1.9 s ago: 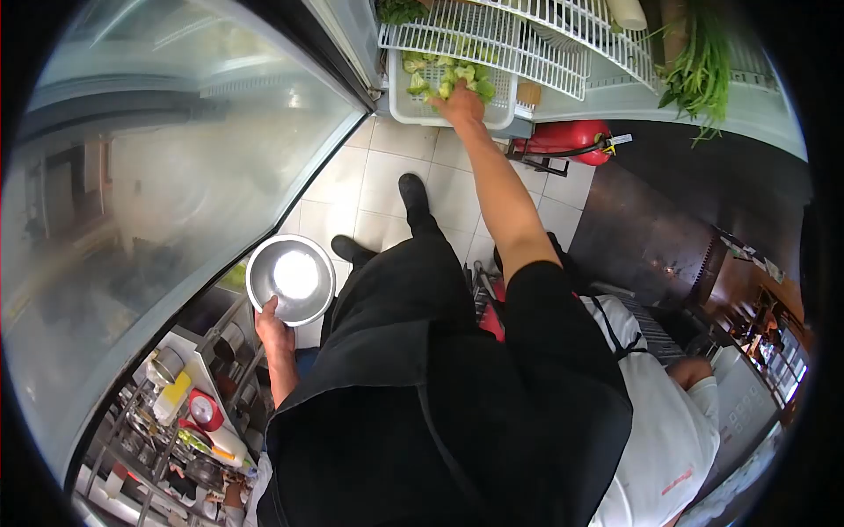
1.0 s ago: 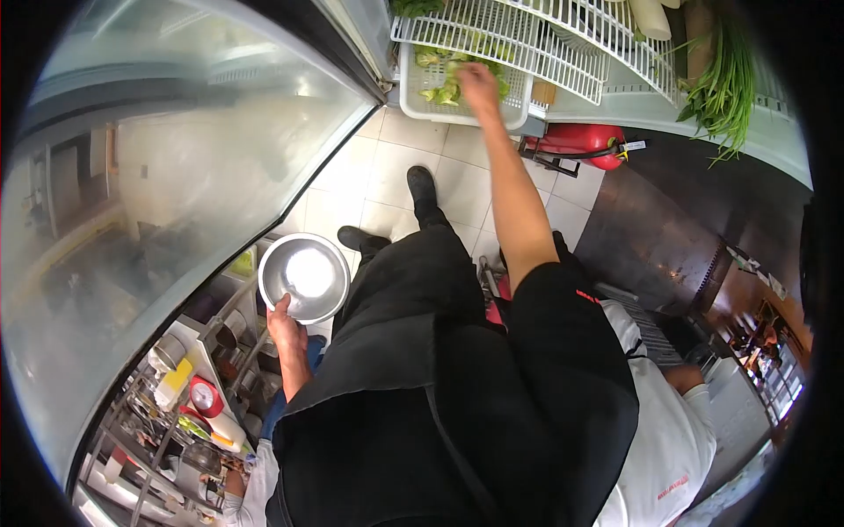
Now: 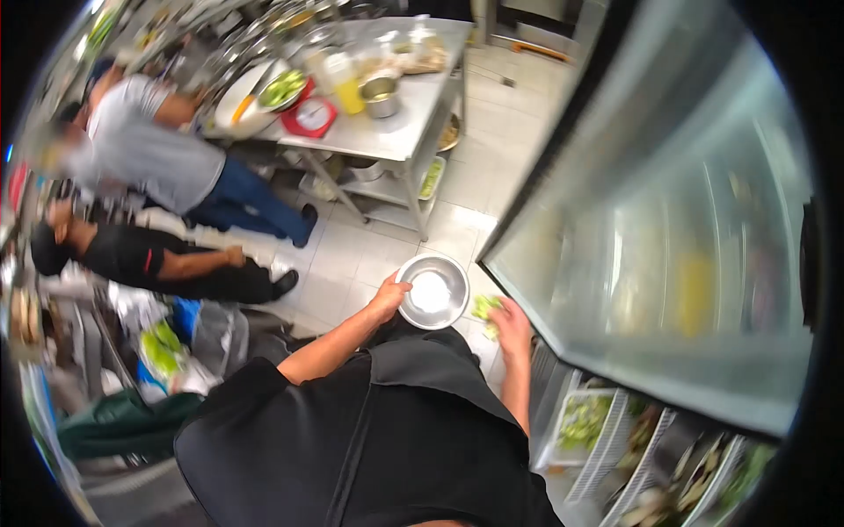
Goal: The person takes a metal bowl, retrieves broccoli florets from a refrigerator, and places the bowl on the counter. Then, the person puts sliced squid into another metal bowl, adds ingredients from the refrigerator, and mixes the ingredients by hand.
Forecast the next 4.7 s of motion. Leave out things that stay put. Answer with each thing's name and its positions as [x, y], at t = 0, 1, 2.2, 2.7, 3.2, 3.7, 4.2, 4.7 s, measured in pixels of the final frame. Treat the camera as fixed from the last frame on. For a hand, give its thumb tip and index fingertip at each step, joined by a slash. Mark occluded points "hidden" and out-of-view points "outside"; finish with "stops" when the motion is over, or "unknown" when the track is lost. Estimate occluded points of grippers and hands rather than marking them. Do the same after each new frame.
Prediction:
steel mixing bowl: [431, 290] [306, 242] [325, 222] [360, 220] [431, 203] [471, 282] [477, 314] [505, 283]
handful of broccoli florets: [488, 312] [277, 83] [254, 91] hidden hidden hidden hidden hidden
glass refrigerator door: [666, 237] [666, 237] [666, 237] [663, 298] [622, 204] [622, 204] [606, 514] [630, 465]
white plastic basket: [582, 424] [582, 424] [582, 424] [582, 424] [582, 424] [576, 445] hidden hidden
left hand: [411, 285]/[416, 272] [290, 247]/[290, 246] [307, 228]/[308, 224] [343, 213]/[346, 212] [432, 193]/[439, 195] [455, 261]/[462, 265] [474, 290]/[478, 294] [497, 258]/[503, 250]
right hand: [493, 309]/[496, 296] [279, 84]/[279, 75] [256, 92]/[253, 85] [507, 220]/[516, 217] [513, 387]/[508, 385] [575, 450]/[576, 444] [448, 479]/[454, 475] [504, 309]/[508, 305]

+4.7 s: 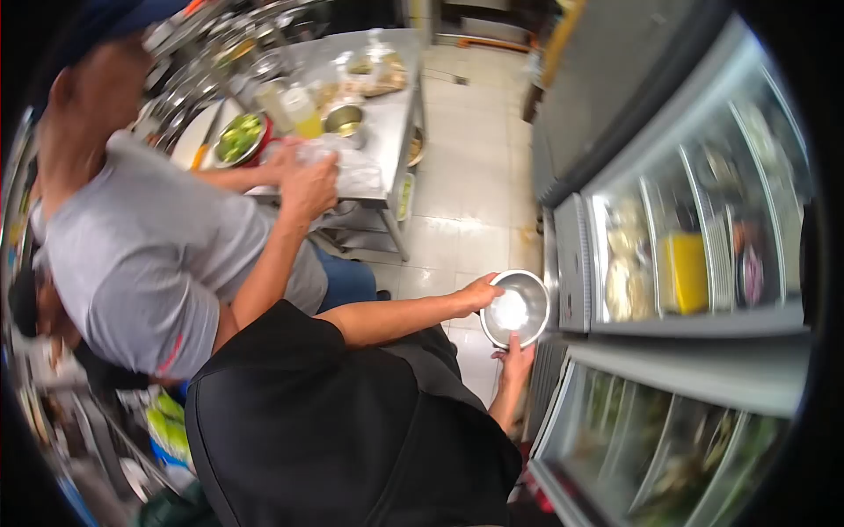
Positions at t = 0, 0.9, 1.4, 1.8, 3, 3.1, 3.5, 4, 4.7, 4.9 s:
steel mixing bowl: [514, 308] [495, 113] [487, 64] [487, 37] outside outside outside outside [580, 4] [581, 7]
steel bowl of green vegetables: [240, 138] [238, 139] [219, 120] [281, 71] hidden hidden hidden hidden hidden hidden
handful of sliced squid: hidden hidden hidden hidden hidden hidden [602, 18] outside [578, 4] [578, 7]
left hand: [504, 286]/[506, 275] [259, 134]/[261, 136] [233, 114]/[227, 123] [294, 70]/[288, 73] outside outside outside outside/[579, 0] outside/[581, 6] outside/[580, 8]
right hand: [518, 334]/[520, 327] [512, 119]/[509, 116] [501, 65]/[496, 65] [502, 38]/[500, 40] outside [589, 0]/outside [603, 19]/[606, 18] outside/[597, 0] [598, 10]/[602, 12] [590, 4]/[592, 6]

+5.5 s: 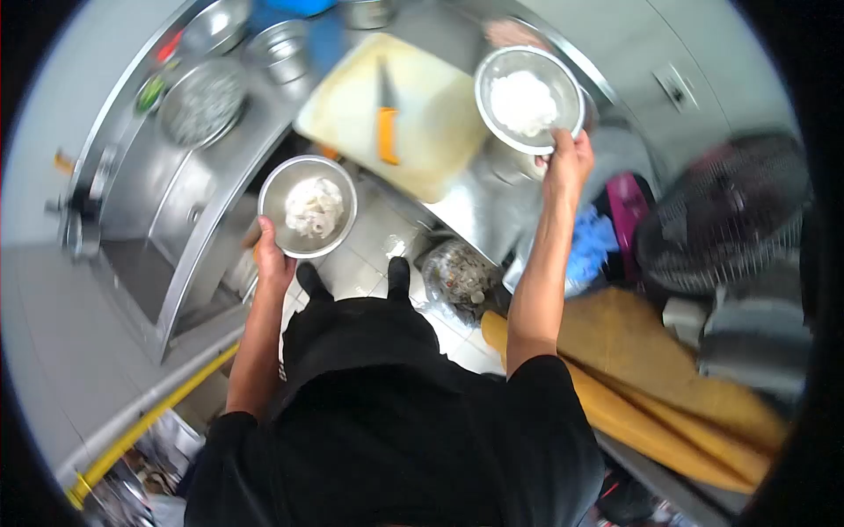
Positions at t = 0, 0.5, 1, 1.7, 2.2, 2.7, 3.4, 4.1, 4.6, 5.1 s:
steel mixing bowl: [307, 206] [176, 270] [190, 252] [240, 201] [385, 160] [523, 120] [501, 81] [536, 105] [534, 115] [543, 229]
shallow steel bowl with squid: [529, 99] [200, 161] [238, 165] hidden hidden hidden hidden hidden hidden hidden
handful of sliced squid: [314, 207] [177, 268] [193, 250] [245, 203] [388, 164] hidden hidden hidden hidden hidden
handful of sliced squid: hidden hidden hidden hidden [539, 121] [560, 90] [499, 84] hidden hidden hidden
handful of sliced squid: hidden hidden hidden hidden hidden hidden [533, 135] [581, 82] [528, 116] hidden
left hand: [261, 215]/[287, 202] [162, 297]/[171, 282] [170, 274]/[184, 260] [195, 204]/[223, 195] [338, 138]/[365, 143] [501, 83]/[509, 104] [479, 47]/[484, 66] [518, 67]/[522, 86] [511, 75]/[523, 98] [557, 181]/[549, 203]
right hand: [553, 127]/[552, 124] [204, 148]/[210, 147] [234, 148]/[242, 152] [529, 132]/[538, 115] [542, 126]/[544, 105] [561, 107]/[559, 88] [541, 136]/[541, 123] [578, 88]/[584, 79] [555, 90]/[565, 85] [550, 233]/[554, 225]

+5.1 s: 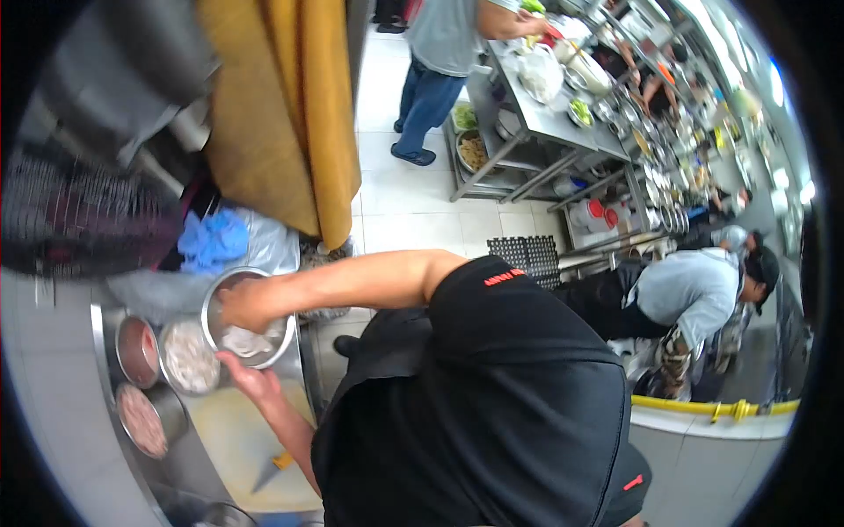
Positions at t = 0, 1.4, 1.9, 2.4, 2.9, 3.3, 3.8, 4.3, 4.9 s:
steel mixing bowl: [248, 319] [581, 38] [551, 23] [548, 31] [547, 30] [547, 30] [560, 23] [568, 108] [554, 171]
small clump of squid pieces: hidden [613, 166] [604, 162] [598, 149] [602, 148] [600, 145] [587, 137] [511, 199] [216, 302]
left hand: [214, 350]/[227, 327] [573, 26]/[576, 35] [546, 16]/[547, 19] [541, 24]/[540, 26] [543, 16]/[534, 17] [541, 21]/[538, 22] [557, 11]/[556, 15] [572, 97]/[578, 107] [564, 157]/[566, 172]
right hand: [248, 319]/[239, 317] [616, 166]/[615, 165] [606, 160]/[606, 164] [600, 147]/[600, 152] [602, 146]/[603, 151] [601, 143]/[601, 147] [591, 138]/[590, 140] [507, 197]/[515, 205] [205, 301]/[203, 320]

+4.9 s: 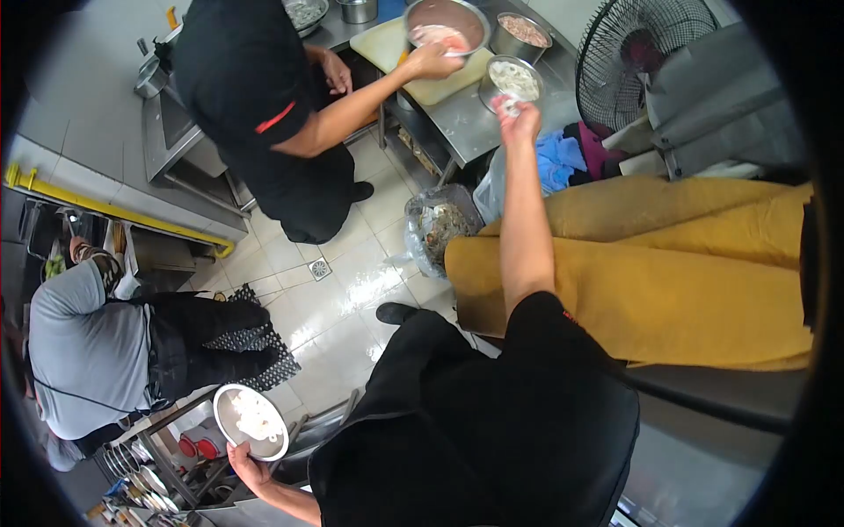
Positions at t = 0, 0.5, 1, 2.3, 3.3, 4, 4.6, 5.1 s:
steel mixing bowl: [251, 422] [255, 431] [259, 430] [285, 519] outside outside outside outside
small clump of squid pieces: [510, 105] [521, 59] [520, 48] hidden hidden hidden hidden hidden
left hand: [246, 443]/[237, 426] [252, 452]/[245, 437] [258, 452]/[251, 438] outside outside outside outside outside
right hand: [518, 98]/[511, 89] [515, 54]/[519, 52] [519, 36]/[520, 36] [274, 509]/[274, 509] [251, 522]/[252, 521] outside outside outside

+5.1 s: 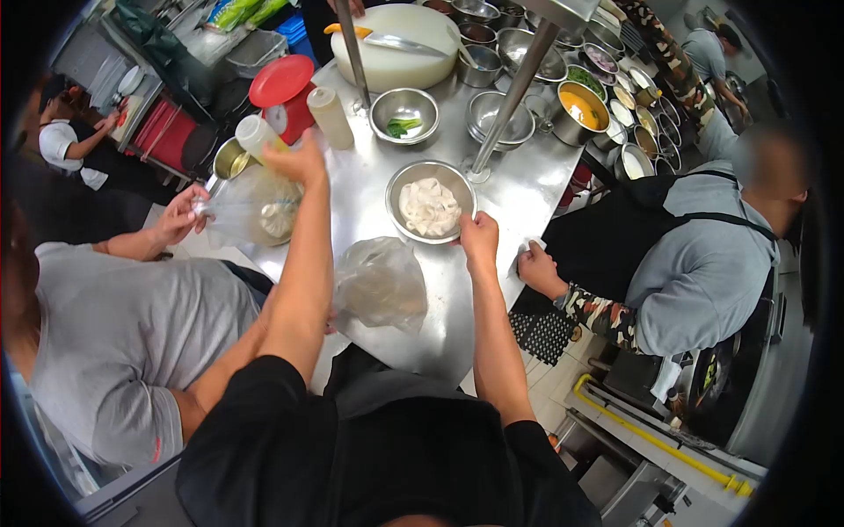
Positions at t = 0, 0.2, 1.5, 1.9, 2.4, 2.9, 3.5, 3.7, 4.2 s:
steel mixing bowl: [430, 202] [441, 205] [449, 220] [420, 205] [372, 206] [309, 281] [178, 335] [166, 355] [173, 402]
squeeze bottle of yellow oil: [265, 144] [262, 147] [356, 178] [356, 167] [292, 139] [295, 135] [295, 135] [295, 135] hidden
glass refrigerator door: [83, 484] [83, 484] [83, 484] [83, 484] [83, 484] [83, 484] [105, 451] [104, 448] [87, 408]
left hand: [312, 127]/[266, 138] [278, 127]/[235, 150] [385, 195]/[424, 174] [365, 189]/[365, 153] [303, 136]/[262, 115] [168, 366]/[163, 369] [88, 493]/[99, 510] [87, 492]/[98, 505] [59, 418]/[65, 430]
right hand: [464, 212]/[465, 227] [474, 217]/[469, 223] [489, 223]/[483, 225] [460, 214]/[454, 213] [408, 214]/[407, 221] [336, 279]/[342, 282] [184, 318]/[189, 318] [166, 335]/[170, 335] [161, 377]/[163, 375]

